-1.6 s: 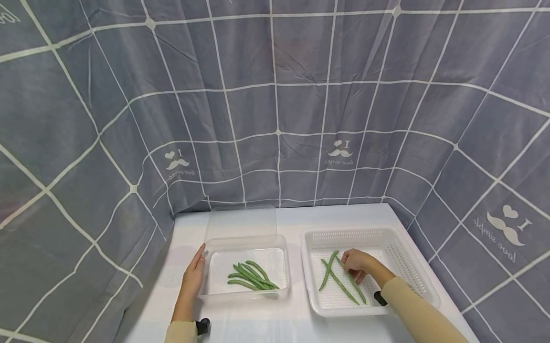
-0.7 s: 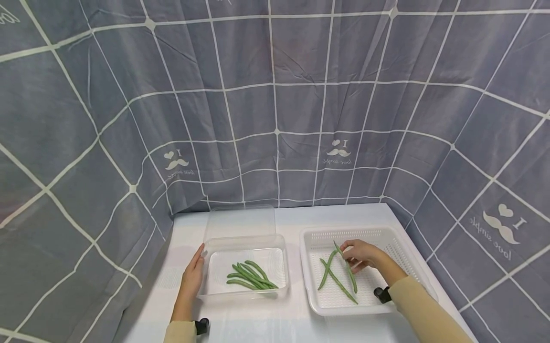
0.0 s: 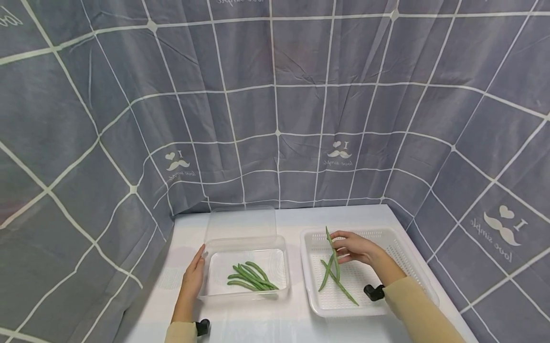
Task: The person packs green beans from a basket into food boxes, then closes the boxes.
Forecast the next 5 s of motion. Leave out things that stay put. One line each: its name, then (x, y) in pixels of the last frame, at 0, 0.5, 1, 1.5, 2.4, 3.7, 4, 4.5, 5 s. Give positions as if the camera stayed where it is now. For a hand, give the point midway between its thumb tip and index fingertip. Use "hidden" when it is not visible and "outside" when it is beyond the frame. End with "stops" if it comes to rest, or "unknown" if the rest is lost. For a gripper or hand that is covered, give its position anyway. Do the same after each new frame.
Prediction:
green bean: (335, 254) (319, 245) (308, 241) (295, 240) (265, 249) (251, 269) (251, 272) (251, 275) (251, 277)
right hand: (326, 245) (312, 235) (300, 231) (287, 230) (256, 240) (241, 266) (242, 269) (241, 273) (241, 275)

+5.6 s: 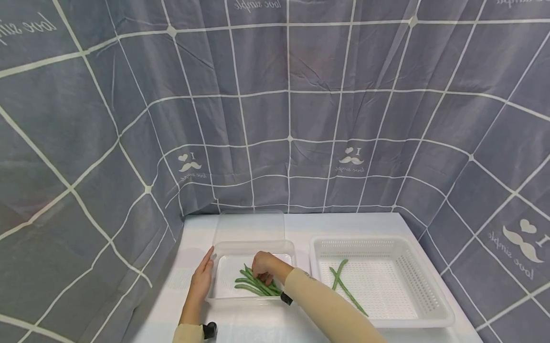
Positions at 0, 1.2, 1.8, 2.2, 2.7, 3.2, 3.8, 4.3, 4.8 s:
right hand: (251, 277) (264, 255) (289, 251) (298, 248) (315, 250) (332, 254) (348, 262) (347, 272) (338, 271)

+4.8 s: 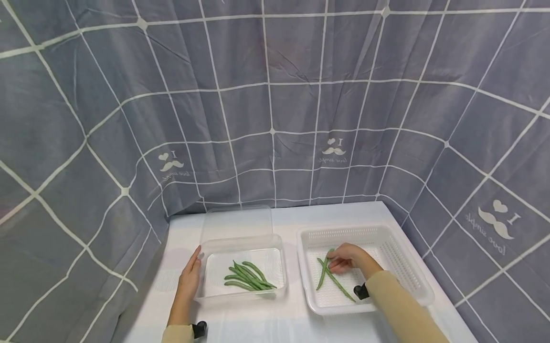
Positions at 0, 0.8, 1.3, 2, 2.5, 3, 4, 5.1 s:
green bean: (325, 269) (321, 268) (321, 268) (325, 268) (330, 264) (323, 259) (283, 248) (250, 238)
right hand: (326, 262) (321, 261) (321, 261) (323, 259) (322, 252) (315, 246) (284, 230) (251, 229)

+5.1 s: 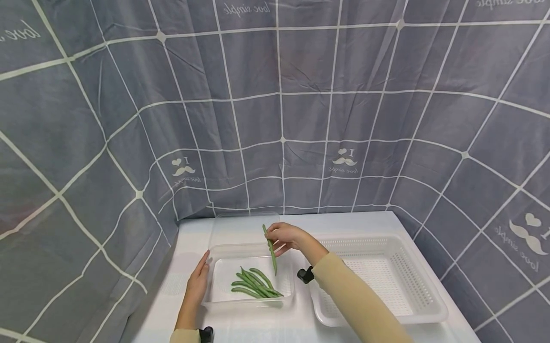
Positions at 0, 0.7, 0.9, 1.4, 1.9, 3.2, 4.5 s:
green bean: (272, 250) (262, 261) (260, 262) (258, 272) (256, 279) stops
right hand: (262, 238) (251, 251) (249, 255) (246, 265) (244, 274) (246, 275) (255, 257)

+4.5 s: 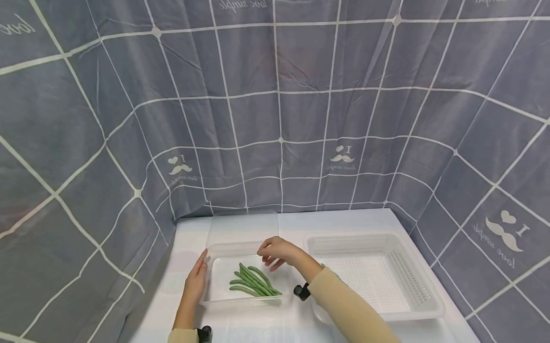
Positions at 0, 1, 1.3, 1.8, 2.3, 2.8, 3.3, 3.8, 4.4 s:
green bean: (323, 266) (323, 266) (323, 266) (323, 266) (323, 266) (323, 266) (323, 266) (345, 302) (340, 303)
right hand: (255, 256) (281, 244) (296, 243) (318, 249) (332, 259) (333, 270) (331, 280) stops

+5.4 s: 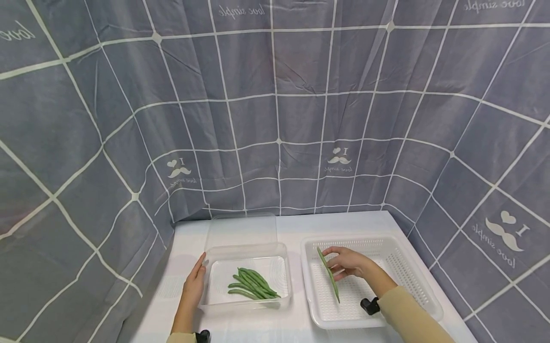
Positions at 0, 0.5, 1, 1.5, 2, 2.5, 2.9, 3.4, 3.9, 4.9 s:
green bean: (331, 275) (318, 264) (299, 257) (274, 257) (256, 260) (250, 273) (250, 279) stops
right hand: (321, 264) (309, 252) (289, 245) (265, 245) (247, 251) (240, 267) (239, 275) (241, 273) (246, 257) (261, 224)

